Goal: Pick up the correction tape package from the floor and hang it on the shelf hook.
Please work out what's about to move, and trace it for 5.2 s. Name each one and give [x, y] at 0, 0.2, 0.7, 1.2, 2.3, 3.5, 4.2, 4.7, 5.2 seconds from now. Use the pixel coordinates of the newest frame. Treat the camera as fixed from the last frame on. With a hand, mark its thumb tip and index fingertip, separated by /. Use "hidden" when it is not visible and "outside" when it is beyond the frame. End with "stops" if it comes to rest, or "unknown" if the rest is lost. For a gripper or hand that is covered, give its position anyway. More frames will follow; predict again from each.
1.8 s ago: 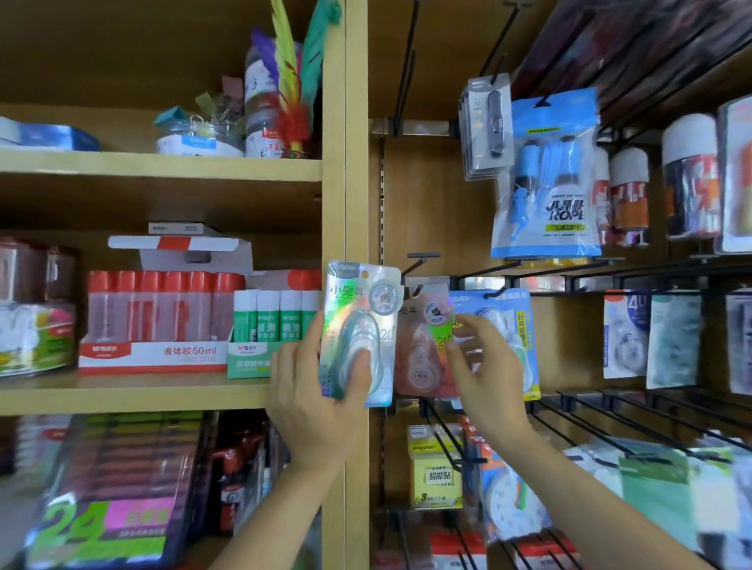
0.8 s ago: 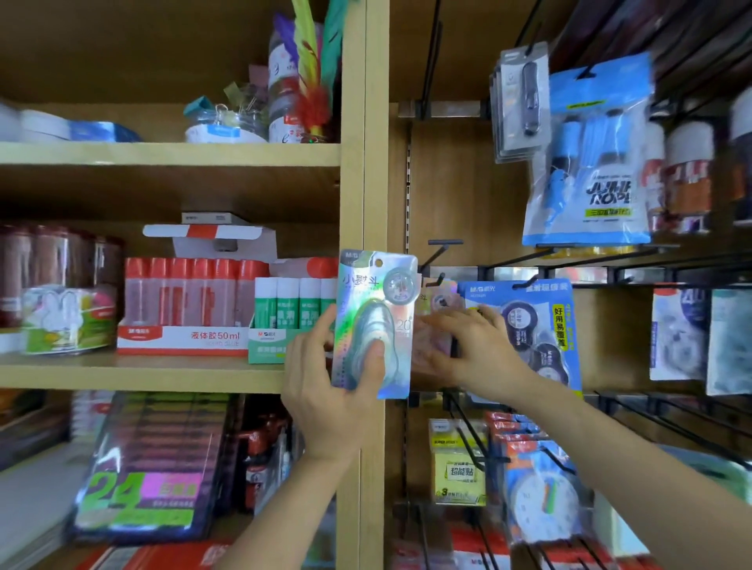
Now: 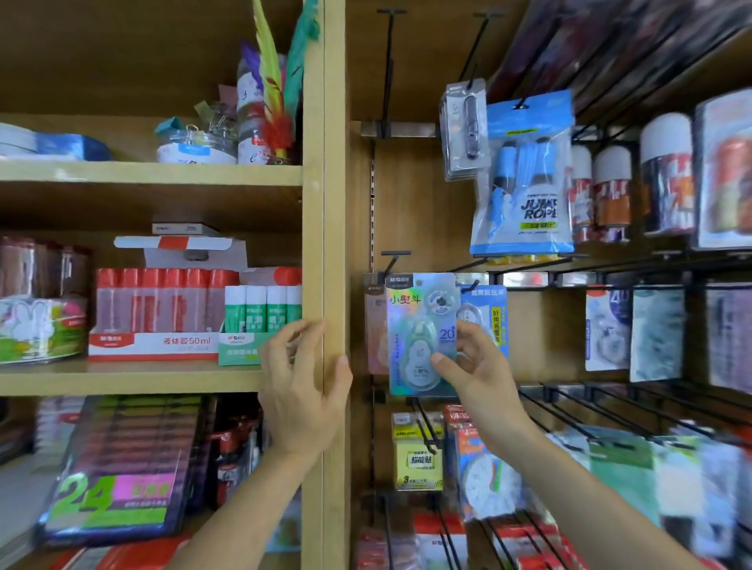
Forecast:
green holographic correction tape pack: [422, 334] [412, 332] [401, 330] [409, 335] [391, 325] [393, 352] stops
left hand: [337, 352]/[321, 324] [339, 355]/[323, 322] [340, 361]/[324, 328] [336, 363]/[323, 333] [337, 364]/[323, 333] outside unknown
right hand: [435, 357]/[443, 329] [428, 348]/[429, 317] [415, 348]/[426, 308] [425, 348]/[437, 307] [378, 367]/[377, 318] outside outside unknown

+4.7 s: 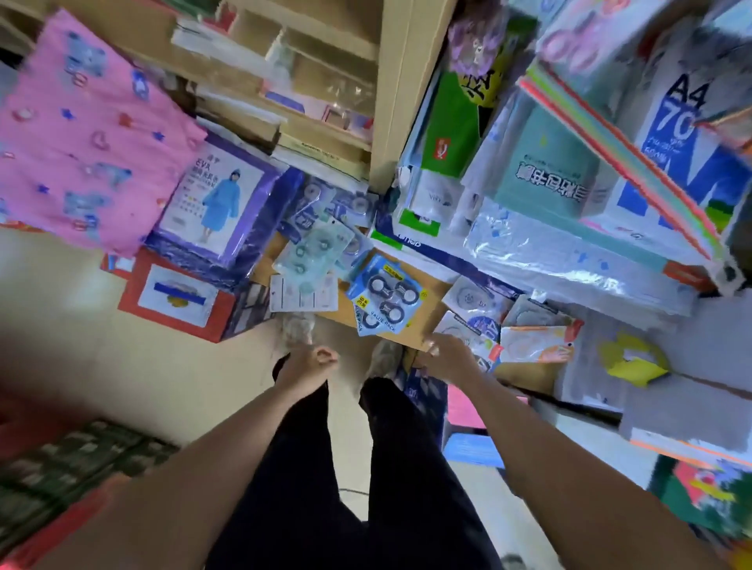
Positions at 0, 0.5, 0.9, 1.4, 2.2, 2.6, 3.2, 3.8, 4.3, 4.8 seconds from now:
blue correction tape value pack: [388, 289] [383, 290] [409, 303] [454, 347] hidden hidden hidden hidden hidden hidden
blue correction tape value pack: [371, 320] [371, 320] [368, 305] [379, 353] hidden hidden hidden hidden hidden hidden
left hand: [337, 365]/[336, 365] [369, 335]/[349, 330] [368, 322]/[349, 325] [375, 358]/[362, 355] unknown
right hand: [420, 357]/[423, 347] [392, 316]/[417, 280] [419, 318]/[437, 314] [468, 359]/[473, 358] unknown

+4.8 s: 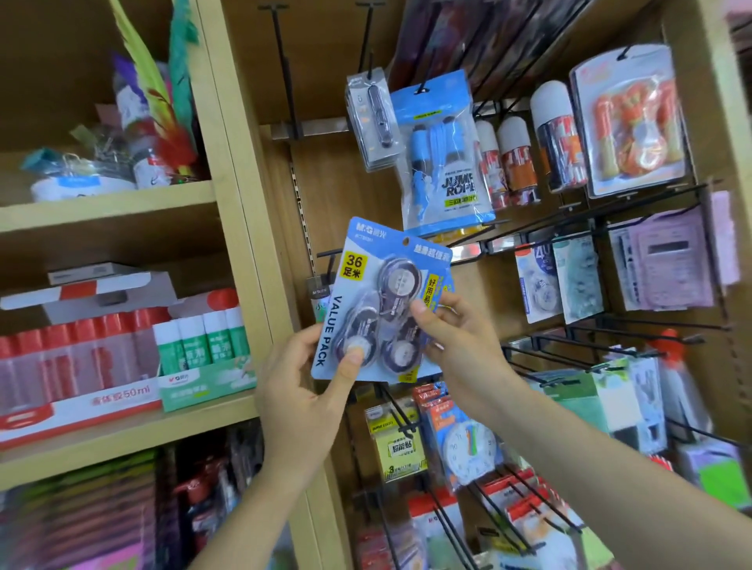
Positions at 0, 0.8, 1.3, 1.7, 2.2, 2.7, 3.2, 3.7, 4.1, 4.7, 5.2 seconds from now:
blue correction tape value pack: [382, 303] [422, 341] [422, 329] stops
left hand: [358, 346]/[342, 328] [322, 342]/[304, 292] [321, 351]/[305, 304] [318, 353]/[305, 310] [308, 381]/[301, 331] [307, 387]/[302, 334] [313, 437]/[305, 390] outside unknown
right hand: [412, 304]/[420, 299] [443, 321]/[449, 317] [447, 314]/[448, 313] [446, 302]/[450, 298] [440, 312]/[450, 302] [391, 375]/[400, 315] [391, 440]/[379, 405] outside outside outside outside

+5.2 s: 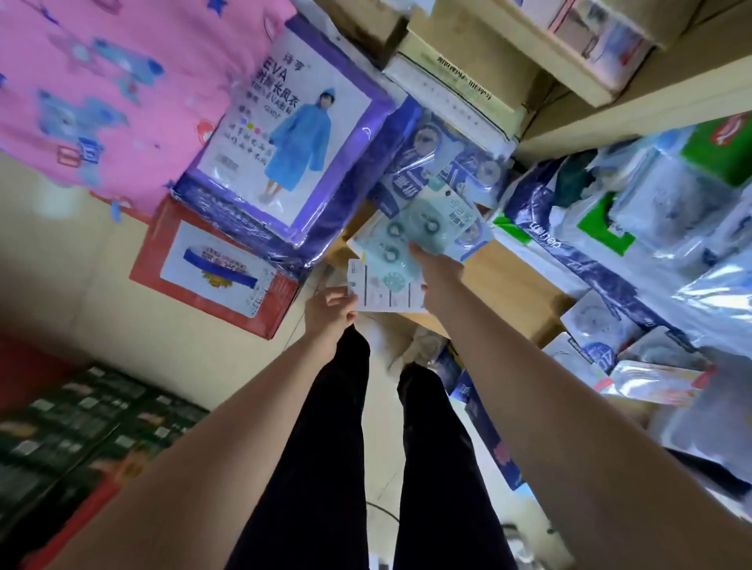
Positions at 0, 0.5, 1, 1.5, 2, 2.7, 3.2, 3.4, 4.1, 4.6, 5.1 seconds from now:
teal correction tape multipack: [415, 234] [508, 283] [499, 301] [499, 325] [627, 493] outside hidden hidden hidden hidden hidden
yellow correction tape pack: [387, 288] [384, 256] [409, 200] [406, 226] [472, 345] outside hidden hidden hidden hidden hidden
left hand: [354, 302]/[353, 298] [374, 262]/[373, 260] [400, 242]/[383, 197] [407, 267]/[384, 224] [462, 380]/[480, 332] unknown
right hand: [411, 242]/[429, 258] [501, 300]/[515, 305] [495, 313]/[508, 318] [495, 338]/[510, 339] [627, 517]/[624, 516] outside unknown

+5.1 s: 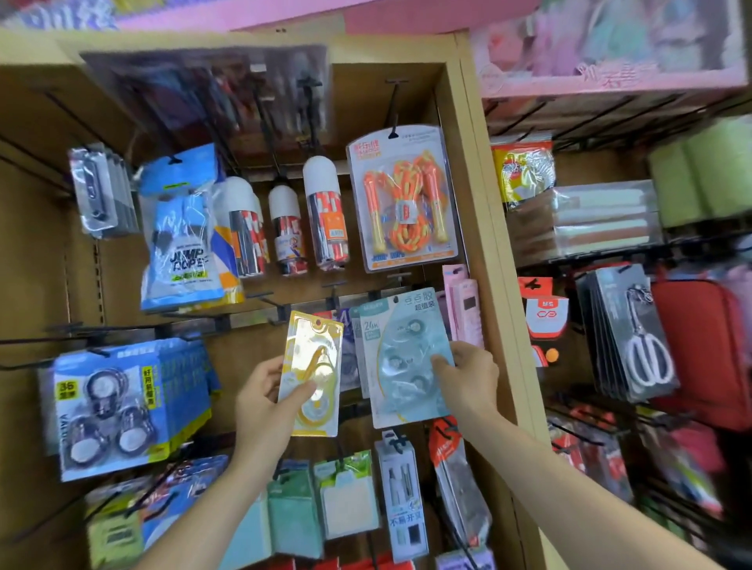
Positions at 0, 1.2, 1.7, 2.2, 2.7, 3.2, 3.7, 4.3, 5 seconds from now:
teal correction tape multipack: [405, 357] [385, 343] [389, 349] stops
yellow correction tape pack: [311, 374] [302, 390] [288, 382] [267, 375] [266, 372] [273, 363] [287, 353] [282, 363] [282, 363]
left hand: [314, 382]/[297, 361] [308, 406]/[291, 388] [287, 400]/[269, 377] [263, 389]/[248, 365] [259, 384]/[256, 362] [288, 385]/[277, 341] [303, 373]/[293, 334] [308, 469]/[308, 452] outside
right hand: [442, 355]/[433, 358] [361, 369]/[367, 337] [372, 428]/[376, 437] [369, 434]/[380, 434] [369, 430]/[383, 437] [367, 433]/[380, 443] [371, 433]/[382, 441] [375, 438]/[383, 441] outside

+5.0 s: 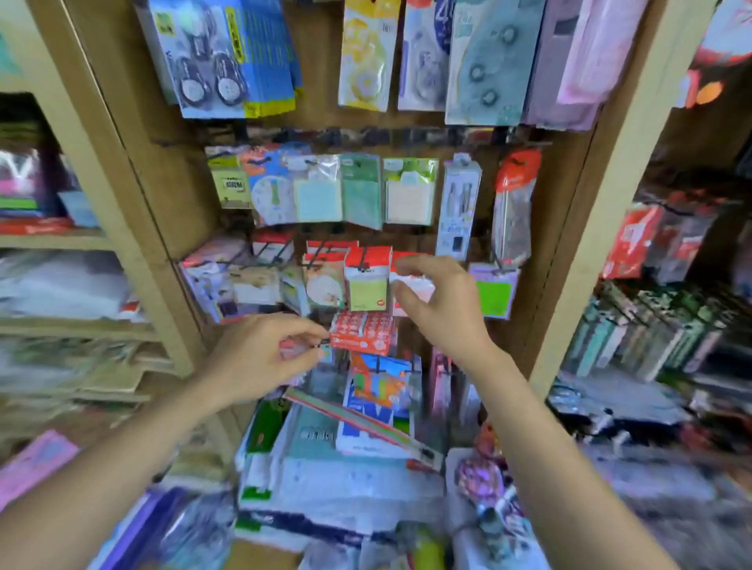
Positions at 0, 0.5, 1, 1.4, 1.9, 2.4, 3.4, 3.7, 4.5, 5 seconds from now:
black and white 40 correction tape pack: hidden outside outside outside outside outside outside outside [241, 523] [304, 373]
blue and white 40 correction tape pack: hidden outside outside outside outside outside [329, 569] outside [328, 528] [404, 352]
left hand: [320, 351]/[326, 339] outside outside outside outside outside outside outside [224, 549]/[223, 532] [282, 401]/[282, 378]
right hand: [399, 283]/[396, 267] [292, 536]/[292, 526] outside outside outside outside outside [304, 567]/outside [315, 559]/outside [396, 402]/[402, 386]

